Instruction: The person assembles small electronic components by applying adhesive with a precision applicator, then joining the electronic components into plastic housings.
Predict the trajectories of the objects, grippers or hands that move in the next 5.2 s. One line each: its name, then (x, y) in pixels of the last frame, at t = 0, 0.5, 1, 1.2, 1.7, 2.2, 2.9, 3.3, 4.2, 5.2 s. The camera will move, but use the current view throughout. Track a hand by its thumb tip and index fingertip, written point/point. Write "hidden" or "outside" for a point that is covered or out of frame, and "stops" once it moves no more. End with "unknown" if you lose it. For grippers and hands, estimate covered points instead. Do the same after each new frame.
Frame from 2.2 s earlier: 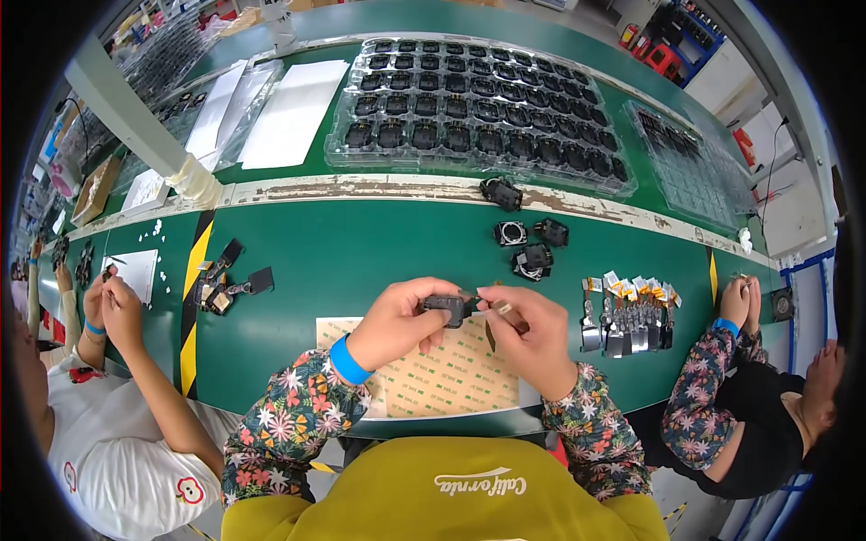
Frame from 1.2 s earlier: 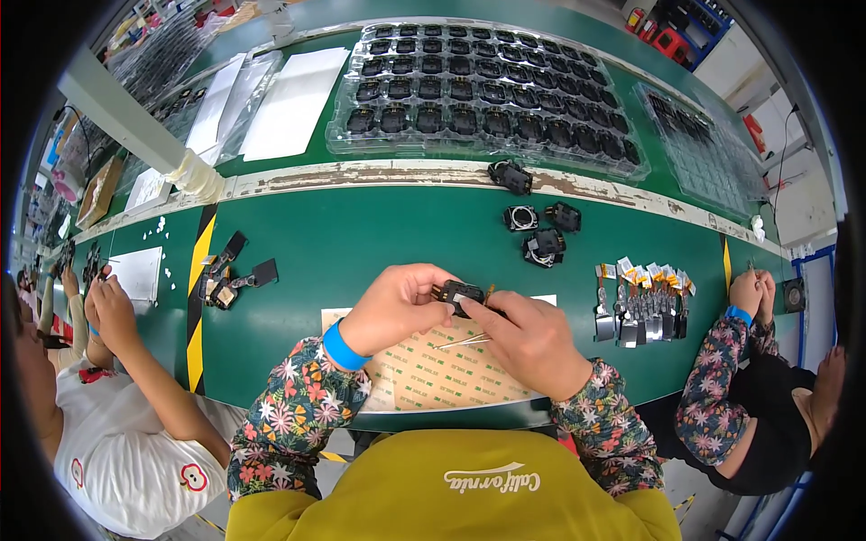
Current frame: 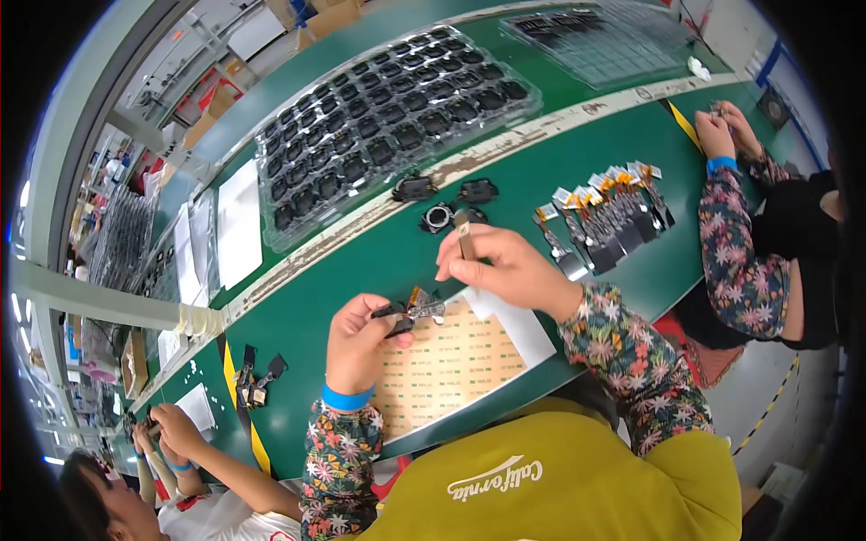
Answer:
metal tweezers: (467, 246) (476, 258) (477, 258) (507, 222) (480, 252) (480, 267) (473, 348) hidden hidden (426, 343)
black plastic watch housing: (394, 318) (454, 343) (459, 343) (460, 340) (397, 298) (396, 298) (396, 303) (396, 307) (396, 316) (257, 397)
small screen with flex cable: (428, 307) (493, 367) (497, 368) (499, 363) (435, 283) (432, 278) (418, 289) (426, 294) (441, 303) (270, 365)
small tan adhesive square: hidden hidden (492, 322) (496, 296) (431, 305) (426, 303) (430, 304) (431, 305) (433, 306) hidden
left hand: (391, 316)/(393, 309) (448, 348)/(456, 338) (447, 349)/(457, 337) (450, 346)/(460, 335) (419, 300)/(417, 288) (420, 305)/(418, 291) (424, 304)/(419, 296) (435, 315)/(430, 305) (421, 315)/(419, 286) (406, 214)/(417, 193)
right hand: (452, 274)/(447, 283) (463, 282)/(472, 283) (466, 276)/(475, 283) (489, 221)/(491, 236) (474, 245)/(464, 241) (465, 276)/(458, 264) (449, 323)/(438, 318) (452, 302)/(447, 281) (449, 302)/(450, 286) (443, 349)/(432, 332)

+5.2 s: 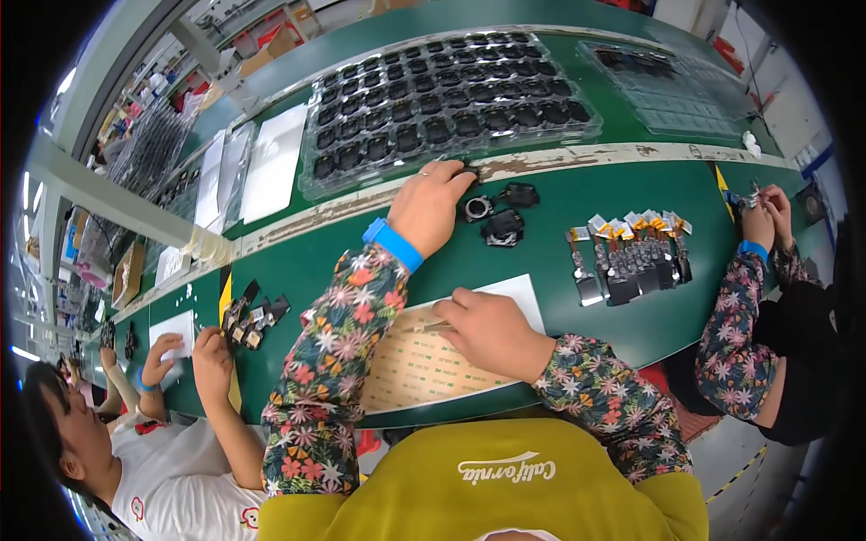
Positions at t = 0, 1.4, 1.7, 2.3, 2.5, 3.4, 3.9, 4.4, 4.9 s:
metal tweezers: (436, 326) (579, 232) (514, 242) (516, 270) (524, 252) (448, 323) (449, 326) (445, 330) (478, 290)
black plastic watch housing: (464, 173) (456, 283) (452, 291) (437, 280) (440, 289) (446, 284) (447, 288) (445, 295) (433, 295)
small screen with flex cable: (583, 273) (554, 244) (485, 259) (479, 288) (484, 287) (461, 276) (463, 283) (466, 295) (460, 288)
left hand: (451, 198)/(468, 181) (435, 293)/(439, 279) (439, 290)/(437, 269) (425, 291)/(439, 263) (426, 293)/(435, 267) (428, 292)/(444, 273) (427, 296)/(444, 273) (430, 297)/(441, 289) (429, 293)/(426, 289)
right hand: (450, 336)/(445, 316) (564, 237)/(567, 243) (493, 254)/(492, 244) (487, 276)/(473, 247) (491, 267)/(478, 241) (480, 312)/(447, 286) (486, 315)/(449, 291) (480, 319)/(445, 295) (482, 296)/(462, 275)

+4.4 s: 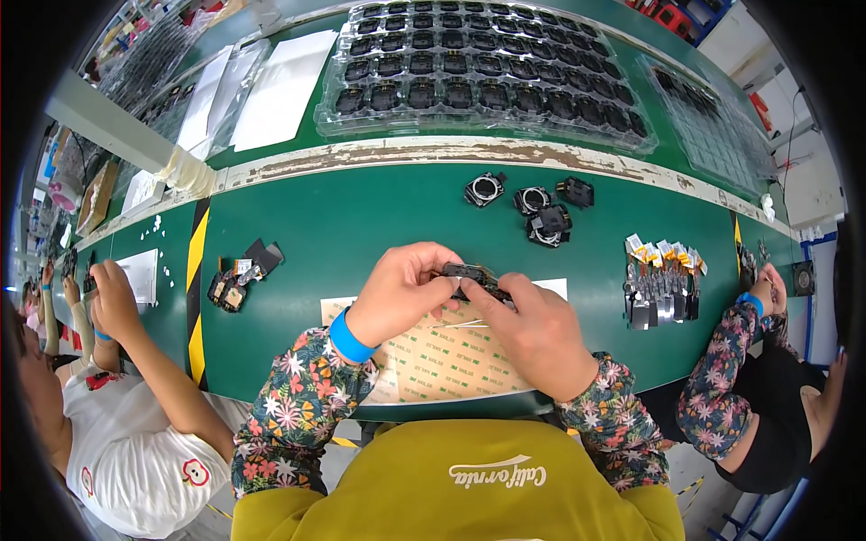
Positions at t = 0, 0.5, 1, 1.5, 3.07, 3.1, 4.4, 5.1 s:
metal tweezers: (464, 323) (520, 289) (563, 283) (550, 278) (552, 257) (552, 257) (523, 355) hidden
black plastic watch housing: (464, 279) (455, 278) (464, 284) (465, 281) (463, 265) (463, 265) (460, 268) (455, 262)
small screen with flex cable: (498, 289) (494, 280) (503, 290) (498, 291) (504, 276) (504, 277) (511, 273) (493, 260)
small tan adhesive square: hidden hidden hidden (531, 341) (470, 290) (470, 290) (463, 281) (464, 269)
left hand: (452, 281)/(465, 274) (451, 276)/(449, 271) (457, 281)/(457, 273) (456, 281)/(455, 277) (456, 273)/(452, 261) (456, 273)/(452, 262) (454, 277)/(452, 262) (460, 263)/(455, 254)
right hand: (504, 317)/(473, 284) (520, 296)/(506, 269) (547, 294)/(538, 299) (534, 296)/(528, 301) (548, 247)/(527, 248) (546, 248)/(525, 249) (488, 317)/(492, 304) (483, 273)/(484, 247)

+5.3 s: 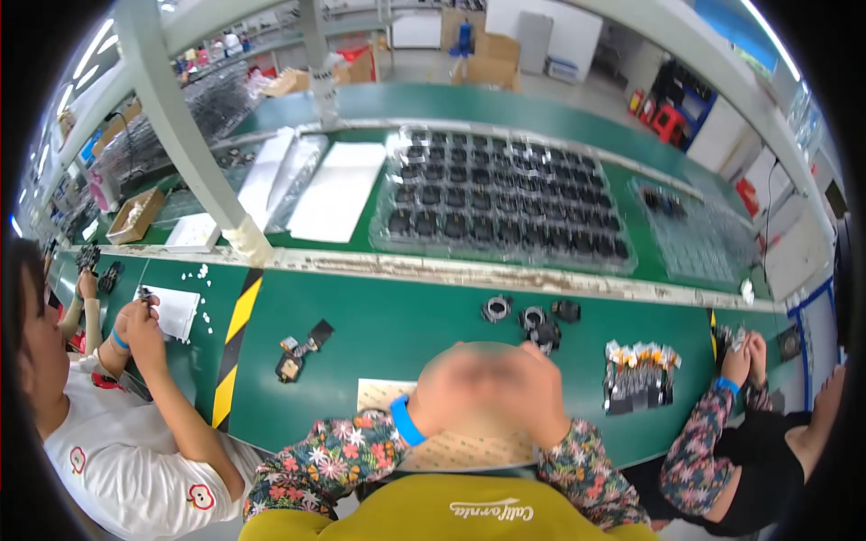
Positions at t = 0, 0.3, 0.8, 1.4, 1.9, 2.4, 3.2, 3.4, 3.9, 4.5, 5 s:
metal tweezers: hidden hidden hidden (437, 395) (441, 418) (597, 363) (582, 329) (568, 344) (493, 405) (485, 408) (482, 410)
black plastic watch housing: (472, 359) (471, 358) (468, 356) (257, 335) (228, 347) stops
small screen with flex cable: (500, 359) (499, 359) (498, 358) (265, 320) (246, 319) stops
black plastic watch housing: (495, 310) (495, 310) (495, 310) (495, 310) (497, 308) (468, 354) (472, 370) (478, 374) (484, 370) (484, 372) (478, 375)
small screen with flex cable: hidden hidden hidden hidden hidden hidden (552, 366) (533, 372) (507, 372) (503, 374) (499, 376)
left hand: (478, 377)/(476, 368) (481, 387)/(478, 377) (466, 352)/(473, 336) (271, 349)/(268, 339) (491, 322)/(502, 302) (458, 341)/(474, 338) (477, 373)/(490, 349) (480, 375)/(488, 356) (472, 379)/(492, 359) (470, 378)/(487, 365) (472, 379)/(479, 373)
right hand: (492, 373)/(495, 355) (493, 381)/(496, 364) (490, 369)/(500, 344) (456, 402)/(457, 386) (457, 407)/(468, 402) (604, 376)/(613, 373) (555, 340)/(553, 335) (536, 357)/(537, 339) (512, 394)/(499, 375) (512, 399)/(490, 377) (507, 401)/(485, 381)

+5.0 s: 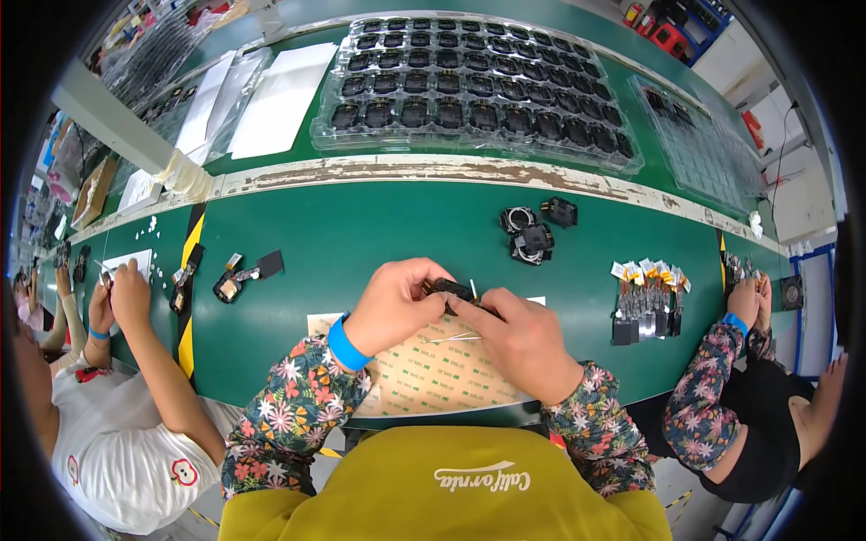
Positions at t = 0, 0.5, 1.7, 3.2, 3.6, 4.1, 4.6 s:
metal tweezers: (457, 338) (459, 342) (553, 304) (543, 290) (547, 305) (514, 384) (476, 372)
small screen with flex cable: (476, 295) (477, 297) (488, 303) (498, 293) (494, 295) (496, 299) (500, 309)
left hand: (443, 298)/(452, 291) (441, 298)/(448, 291) (445, 302)/(452, 293) (455, 300)/(460, 285) (453, 301)/(460, 287) (449, 304)/(458, 290) (457, 316)/(464, 300)
right hand: (488, 325)/(459, 302) (487, 327)/(456, 302) (532, 317)/(526, 322) (531, 284)/(522, 278) (516, 300)/(513, 289) (486, 332)/(493, 325) (487, 311)/(498, 293)

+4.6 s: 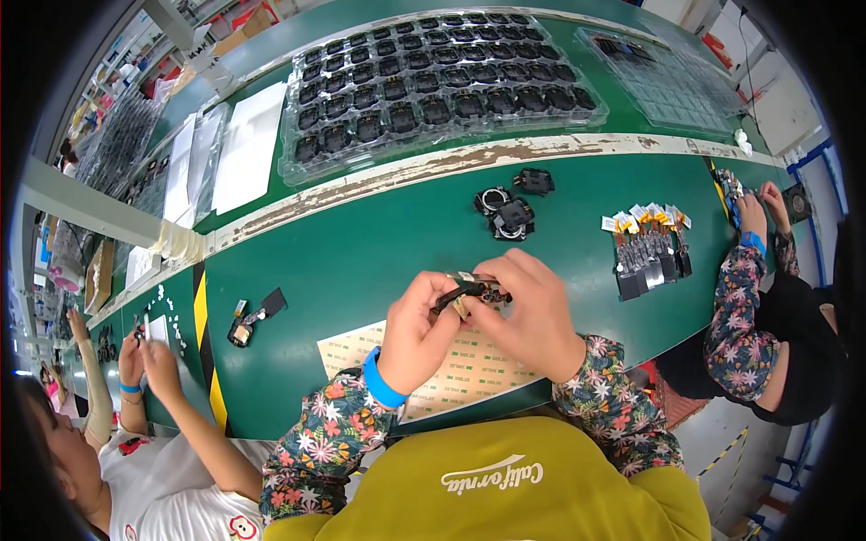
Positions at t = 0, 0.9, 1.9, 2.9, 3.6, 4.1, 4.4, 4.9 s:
metal tweezers: (483, 358) (433, 352) (442, 369) (622, 207) (470, 303) (455, 319) (455, 321) (493, 293)
black plastic watch housing: (453, 295) (291, 307) (245, 330) stops
small screen with flex cable: (491, 291) (330, 280) (277, 307) stops
black plastic watch housing: (514, 215) hidden (506, 211) (440, 313) (444, 284) (442, 285) (442, 287) (433, 297)
small screen with flex cable: hidden hidden hidden (613, 254) (463, 269) (469, 283) (470, 286) (469, 294)
small tan adhesive square: (460, 307) hidden (246, 330) stops
left hand: (455, 308)/(458, 291) (296, 310)/(289, 289) (501, 222)/(506, 184) (429, 278)/(440, 275) (430, 283)/(446, 267) (428, 287)/(446, 271) (429, 289)/(447, 272) (435, 296)/(430, 288)
right hand: (481, 296)/(486, 276) (454, 345)/(454, 337) (454, 344)/(468, 338) (616, 226)/(616, 231) (491, 293)/(464, 272) (492, 308)/(459, 286) (491, 309)/(457, 290) (496, 299)/(472, 281)

